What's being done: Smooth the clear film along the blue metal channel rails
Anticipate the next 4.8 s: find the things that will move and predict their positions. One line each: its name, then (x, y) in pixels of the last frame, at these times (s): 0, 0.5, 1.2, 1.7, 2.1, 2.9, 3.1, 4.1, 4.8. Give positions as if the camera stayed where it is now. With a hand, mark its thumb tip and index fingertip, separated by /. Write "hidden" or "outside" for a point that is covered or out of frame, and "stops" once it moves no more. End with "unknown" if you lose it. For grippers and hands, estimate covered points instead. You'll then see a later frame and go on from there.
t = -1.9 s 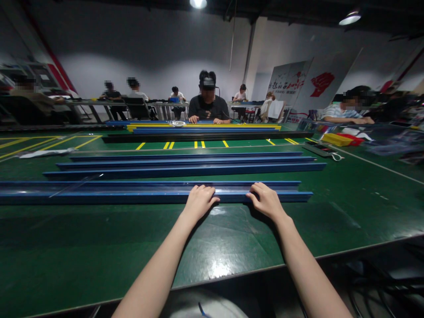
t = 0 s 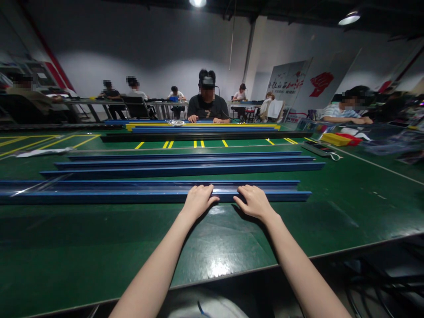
blue metal channel rail with clear film: (123, 192) (123, 192) (124, 191) (137, 192) (142, 192) (150, 192) (157, 191) stops
right hand: (235, 198)/(238, 196) (230, 198)/(230, 194) (230, 195)/(234, 197) (243, 193)/(247, 196) (247, 194)/(250, 195) (237, 193)/(244, 196) (245, 192)/(252, 196) stops

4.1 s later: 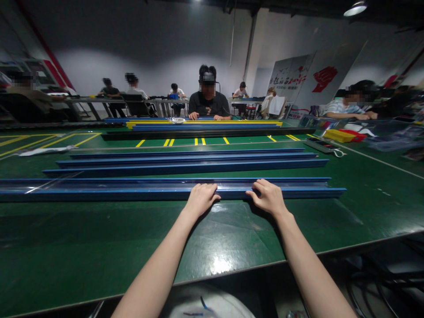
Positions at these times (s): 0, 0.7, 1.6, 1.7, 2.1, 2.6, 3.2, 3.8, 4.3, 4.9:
blue metal channel rail with clear film: (159, 189) (159, 189) (159, 189) (159, 189) (163, 189) (178, 188) (178, 189) (180, 189) (194, 188) (193, 189)
right hand: (248, 190)/(254, 193) (247, 191)/(253, 192) (233, 195)/(237, 193) (232, 194)/(237, 194) (236, 191)/(241, 194) (252, 191)/(257, 192) (229, 197)/(234, 193) (232, 193)/(237, 194) (247, 191)/(252, 193) (247, 191)/(251, 193)

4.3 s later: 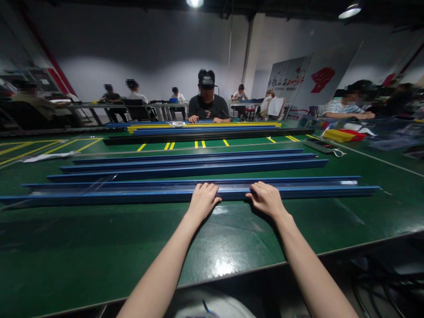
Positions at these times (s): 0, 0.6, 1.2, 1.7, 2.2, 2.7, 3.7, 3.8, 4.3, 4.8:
right hand: (248, 193)/(253, 195) (248, 192)/(252, 195) (247, 192)/(252, 194) (247, 193)/(251, 194) (247, 193)/(250, 194) (245, 194)/(245, 193) (235, 194)/(237, 192) (231, 194)/(234, 193) (230, 193)/(234, 195) (240, 191)/(243, 194)

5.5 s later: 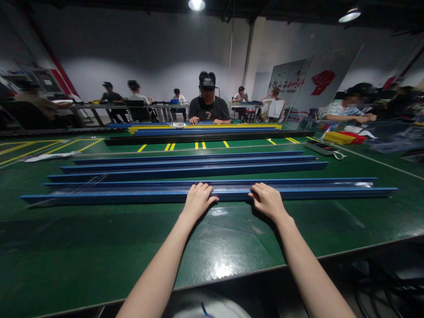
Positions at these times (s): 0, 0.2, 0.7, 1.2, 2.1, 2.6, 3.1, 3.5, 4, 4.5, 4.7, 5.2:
blue metal channel rail with clear film: (213, 192) (212, 192) (212, 192) (216, 191) (221, 192) (219, 192) (219, 192) (219, 192) (219, 192) (219, 192) (219, 191) (227, 191)
right hand: (250, 193)/(252, 195) (249, 193)/(251, 195) (232, 195)/(237, 195) (236, 193)/(242, 195) (241, 193)/(246, 196) (241, 193)/(246, 195) (241, 193)/(246, 195) (240, 194)/(245, 195) (231, 196)/(234, 193) (229, 196)/(233, 196) (230, 194)/(233, 196) (236, 193)/(239, 196)

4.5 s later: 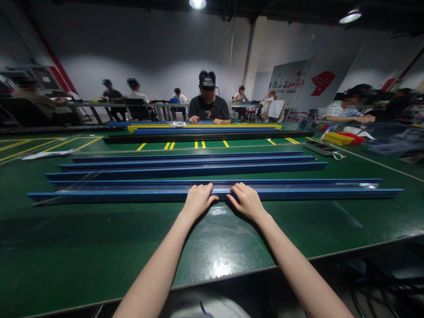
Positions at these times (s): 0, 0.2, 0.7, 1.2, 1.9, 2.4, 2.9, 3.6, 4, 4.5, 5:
blue metal channel rail with clear film: (218, 191) (218, 191) (226, 191) (237, 191) (236, 191) (238, 190) (251, 190) stops
right hand: (228, 196)/(232, 195) (230, 193)/(232, 196) (235, 192)/(238, 195) (247, 192)/(249, 194) (230, 194)/(233, 195) (232, 192)/(236, 195) (244, 192)/(247, 195) stops

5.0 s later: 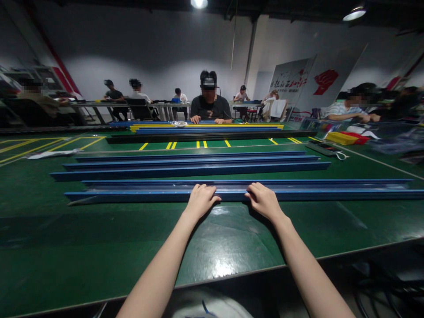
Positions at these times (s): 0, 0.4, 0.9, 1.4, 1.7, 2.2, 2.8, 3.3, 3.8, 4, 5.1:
blue metal channel rail with clear film: (252, 191) (252, 191) (252, 191) (252, 191) (252, 191) (262, 190) (278, 191) (278, 190) (279, 190) (281, 191) (291, 191)
right hand: (247, 193)/(248, 195) (247, 193)/(248, 195) (247, 193)/(248, 195) (243, 195)/(245, 195) (233, 194)/(238, 196) (238, 193)/(244, 196) (251, 192)/(255, 195) (241, 196)/(248, 196) (235, 195)/(243, 195) (236, 194)/(244, 195) (245, 193)/(252, 195)

